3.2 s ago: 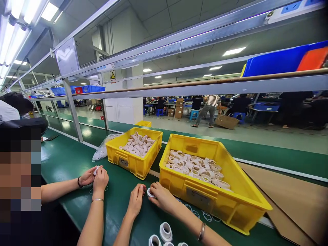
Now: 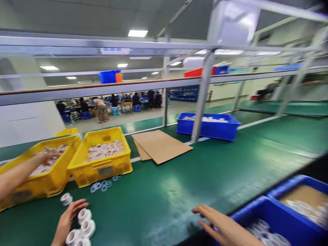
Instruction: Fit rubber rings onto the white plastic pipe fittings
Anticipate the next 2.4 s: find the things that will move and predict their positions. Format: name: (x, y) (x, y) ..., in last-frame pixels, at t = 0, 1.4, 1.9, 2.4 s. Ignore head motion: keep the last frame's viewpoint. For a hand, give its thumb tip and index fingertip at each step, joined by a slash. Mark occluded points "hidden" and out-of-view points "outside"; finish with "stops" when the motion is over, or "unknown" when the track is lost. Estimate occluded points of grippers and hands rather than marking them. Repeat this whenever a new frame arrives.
white pipe fitting with collar: (88, 228) (268, 225) outside hidden
right hand: (205, 225)/(196, 218) (271, 234)/(272, 243) outside (235, 233)/(226, 230)

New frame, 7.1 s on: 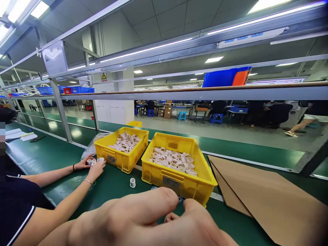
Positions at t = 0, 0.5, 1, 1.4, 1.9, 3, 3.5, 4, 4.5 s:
thin translucent rubber ring: hidden hidden hidden hidden hidden hidden hidden (165, 198) (172, 206)

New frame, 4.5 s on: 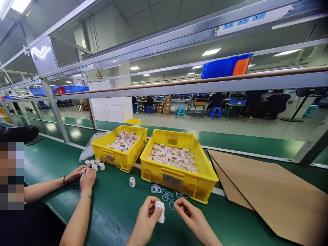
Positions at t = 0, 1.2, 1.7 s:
white plastic pipe fitting: (160, 211) (169, 240) (164, 232)
thin translucent rubber ring: (173, 206) (171, 229) (167, 223)
left hand: (162, 208)/(160, 204) (167, 228)/(174, 230) (157, 217)/(164, 224)
right hand: (174, 204)/(176, 210) (173, 228)/(173, 233) (175, 223)/(171, 223)

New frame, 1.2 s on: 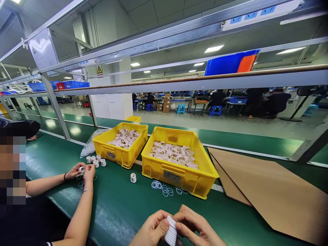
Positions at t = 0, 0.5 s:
white plastic pipe fitting: (171, 232) (166, 224)
left hand: (169, 220)/(175, 223) (159, 210)/(166, 217)
right hand: (175, 221)/(174, 225) (176, 217)/(172, 216)

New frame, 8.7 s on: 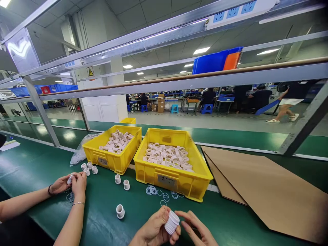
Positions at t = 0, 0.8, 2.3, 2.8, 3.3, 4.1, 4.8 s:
white plastic pipe fitting: (172, 223) (174, 231) (177, 231) (174, 230) (171, 204) (173, 218) (177, 229)
thin translucent rubber ring: hidden hidden (182, 226) (179, 225) (194, 210) (192, 212) (191, 211)
left hand: (166, 208)/(170, 214) (172, 220)/(172, 223) (176, 222)/(180, 223) (174, 218)/(177, 222) (174, 210)/(173, 196) (176, 218)/(174, 218) (185, 240)/(178, 225)

